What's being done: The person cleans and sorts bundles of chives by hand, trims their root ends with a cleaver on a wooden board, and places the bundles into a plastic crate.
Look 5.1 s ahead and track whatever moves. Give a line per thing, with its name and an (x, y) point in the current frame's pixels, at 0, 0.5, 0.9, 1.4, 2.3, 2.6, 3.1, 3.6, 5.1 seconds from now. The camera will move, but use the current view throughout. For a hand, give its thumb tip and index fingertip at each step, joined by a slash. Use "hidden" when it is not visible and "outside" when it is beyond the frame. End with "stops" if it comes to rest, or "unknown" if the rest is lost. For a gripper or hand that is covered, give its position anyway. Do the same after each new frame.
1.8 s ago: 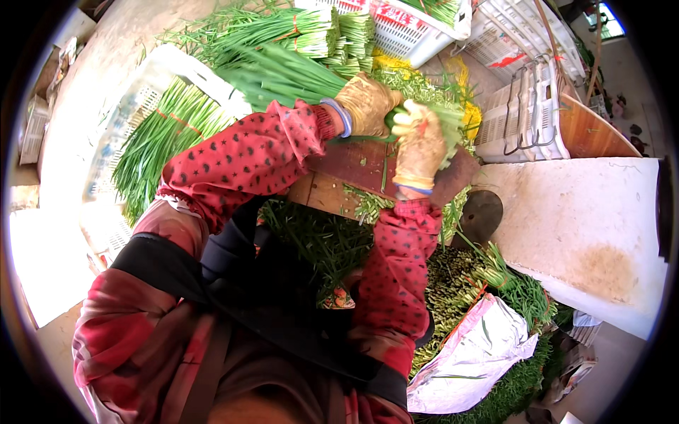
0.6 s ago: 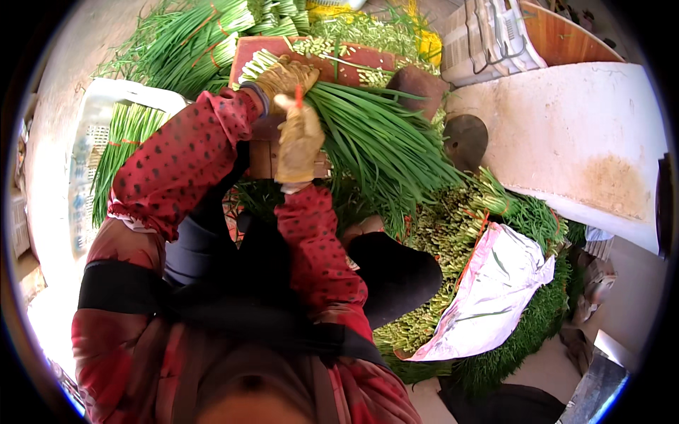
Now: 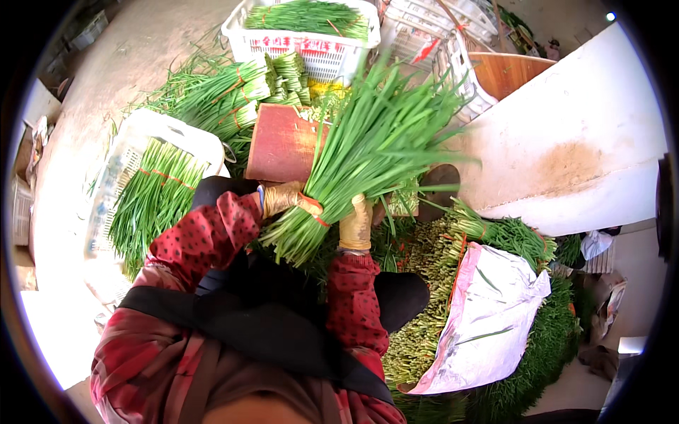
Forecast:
chive bundle tied with red string: (355, 164) (320, 182) (311, 192) (317, 192) (318, 199) (322, 199) (330, 206) (328, 202) (332, 206)
left hand: (320, 211)/(330, 197) (296, 203)/(302, 185) (285, 207)/(293, 191) (296, 202)/(302, 185) (312, 209)/(313, 197) (310, 205)/(315, 193) (321, 213)/(326, 201) (319, 211)/(320, 200) (322, 224)/(323, 199)
right hand: (360, 195)/(358, 176) (301, 232)/(324, 213) (310, 235)/(323, 221) (318, 230)/(332, 217) (330, 205)/(326, 208) (314, 196)/(309, 203) (348, 206)/(346, 198) (318, 233)/(331, 235) (360, 185)/(373, 188)

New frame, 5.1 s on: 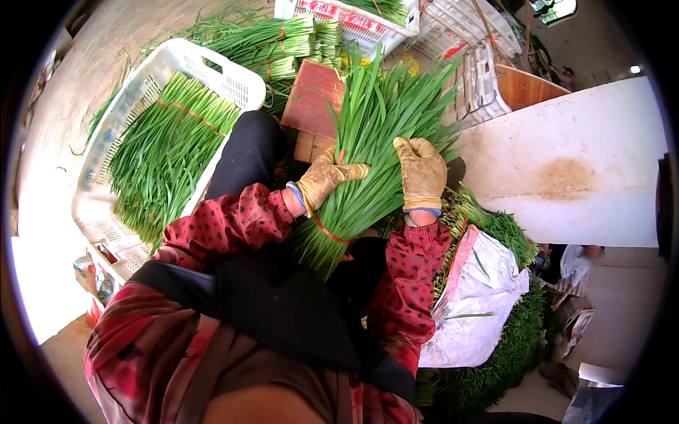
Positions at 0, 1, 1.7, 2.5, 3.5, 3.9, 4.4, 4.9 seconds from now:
chive bundle tied with red string: (373, 159) (374, 149) (358, 145) (369, 143) (360, 163) (361, 160) stops
left hand: (367, 171)/(363, 152) (336, 139)/(356, 139) (338, 161)/(342, 146) (356, 176)/(343, 139) (343, 180)/(348, 159) (344, 181)/(349, 163) (343, 183)/(349, 165) (340, 174)/(346, 158)
right hand: (402, 145)/(410, 150) (384, 184)/(375, 170) (361, 179)/(371, 169) (355, 178)/(380, 167) (384, 191)/(385, 181) (402, 177)/(407, 167) (380, 173)/(386, 171) (439, 180)/(438, 175)

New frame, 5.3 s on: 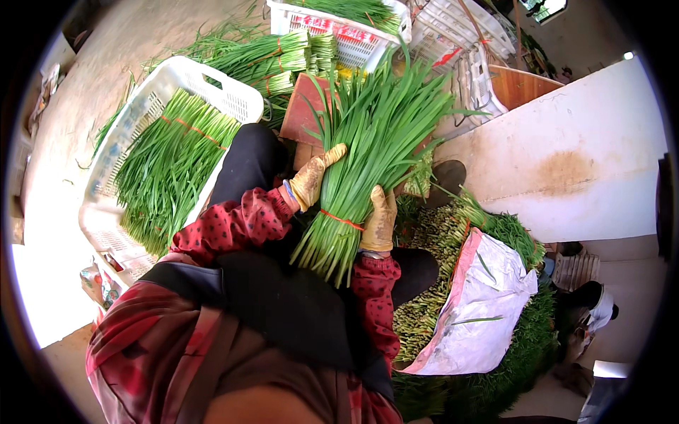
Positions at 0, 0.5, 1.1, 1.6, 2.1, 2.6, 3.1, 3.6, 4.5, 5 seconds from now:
chive bundle tied with red string: (363, 164) (360, 161) (387, 140) (408, 199) (387, 178) (378, 172) (353, 170) (369, 174) (391, 97) (399, 126)
left hand: (344, 155)/(355, 156) (347, 182)/(346, 157) (359, 113)/(375, 114) (392, 132)/(407, 126) (414, 178)/(399, 100) (397, 144)/(414, 103) (366, 147)/(367, 108) (358, 131)/(381, 110) (321, 101)/(348, 98) (319, 113)/(350, 110)
right hand: (378, 189)/(377, 177) (363, 176)/(377, 168) (369, 196)/(396, 178) (447, 207)/(430, 178) (374, 192)/(404, 182) (369, 204)/(399, 159) (336, 191)/(407, 156) (378, 235)/(392, 189) (435, 248)/(432, 236) (461, 158)/(445, 149)

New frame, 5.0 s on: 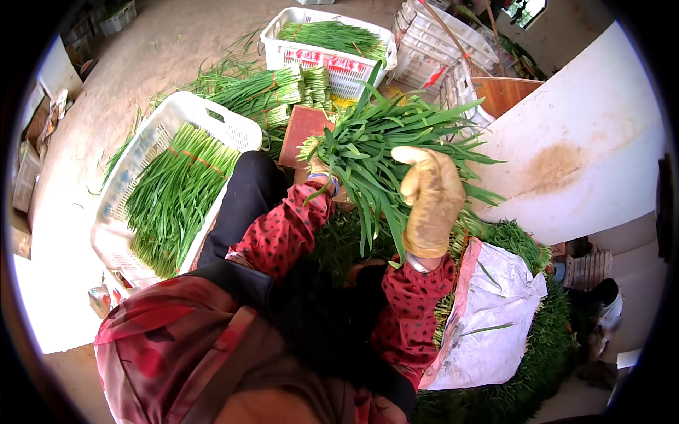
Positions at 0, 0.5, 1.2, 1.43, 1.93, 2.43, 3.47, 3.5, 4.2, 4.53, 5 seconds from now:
chive bundle tied with red string: (382, 143) (375, 142) (367, 137) (369, 137) (348, 130) (324, 139) (281, 195) (279, 196) (328, 203) (356, 168) (367, 166)
left hand: (306, 139)/(335, 133) (305, 144)/(332, 139) (309, 148)/(340, 146) (311, 143)/(342, 140) (305, 148)/(339, 149) (307, 139)/(342, 140) (289, 132)/(328, 132) (289, 131)/(329, 132) (301, 97)/(336, 102) (327, 100)/(348, 103) (325, 128)/(326, 128)
right hand: (418, 154)/(404, 149) (352, 183)/(366, 165) (309, 298)/(313, 300) (370, 250)/(373, 234) (341, 264)/(337, 266) (326, 261)/(327, 251) (349, 248)/(352, 221) (342, 243)/(343, 218) (374, 236)/(405, 189) (394, 197)/(406, 152) (471, 207)/(488, 185)

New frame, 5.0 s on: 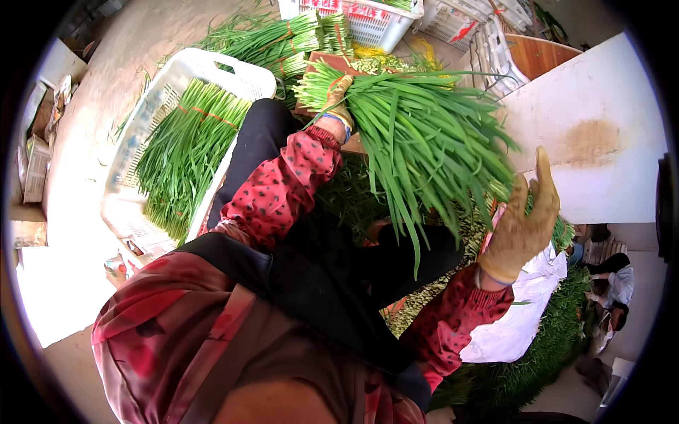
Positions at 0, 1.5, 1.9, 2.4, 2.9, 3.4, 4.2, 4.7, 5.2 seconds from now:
chive bundle tied with red string: (403, 122) (391, 103) (378, 111) (391, 100) (404, 108) (403, 109) (400, 109) (402, 99) (383, 88)
left hand: (359, 77)/(361, 78) (365, 96)/(383, 99) (366, 97)/(384, 100) (371, 97)/(388, 99) (370, 98)/(386, 99) (366, 98)/(381, 98) (363, 101)/(377, 101) (358, 101)/(373, 101) (309, 132)/(327, 130)
right hand: (518, 181)/(539, 160) (383, 137)/(430, 90) (313, 215)/(304, 199) (423, 239)/(426, 229) (432, 159)/(454, 152) (419, 189)/(434, 160) (397, 164)/(405, 148) (363, 311)/(357, 310) (419, 200)/(427, 189)

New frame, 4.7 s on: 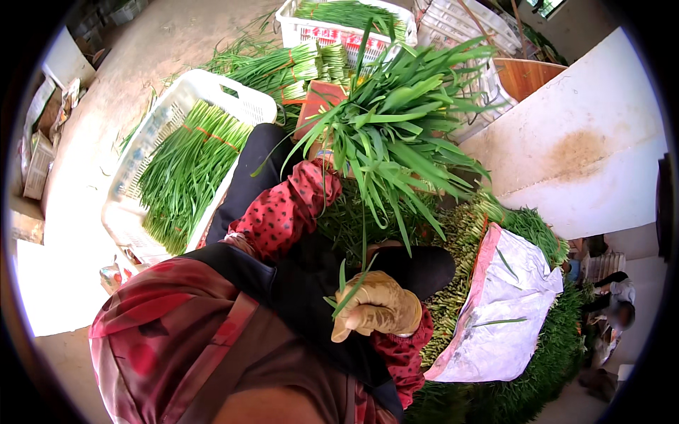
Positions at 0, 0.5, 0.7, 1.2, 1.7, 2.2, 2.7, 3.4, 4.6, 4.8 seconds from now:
chive bundle tied with red string: (387, 122) (369, 111) (372, 113) (367, 127) (374, 138) (411, 129) (372, 171) (393, 178) (368, 181) (356, 184)
left hand: (346, 125)/(360, 125) (300, 154)/(317, 152) (277, 167)/(293, 164) (279, 167)/(295, 163) (364, 109)/(383, 99) (362, 123)/(376, 66) (367, 140)/(387, 123) (400, 211)/(384, 112) (389, 179)/(378, 119) (380, 189)/(372, 121)
right hand: (348, 314)/(343, 315) (402, 212)/(409, 202) (390, 195)/(402, 188) (327, 264)/(319, 260) (430, 188)/(476, 161) (381, 164)/(441, 141) (406, 158)/(424, 140) (412, 180)/(427, 150) (414, 147)/(425, 143) (545, 148)/(544, 152)

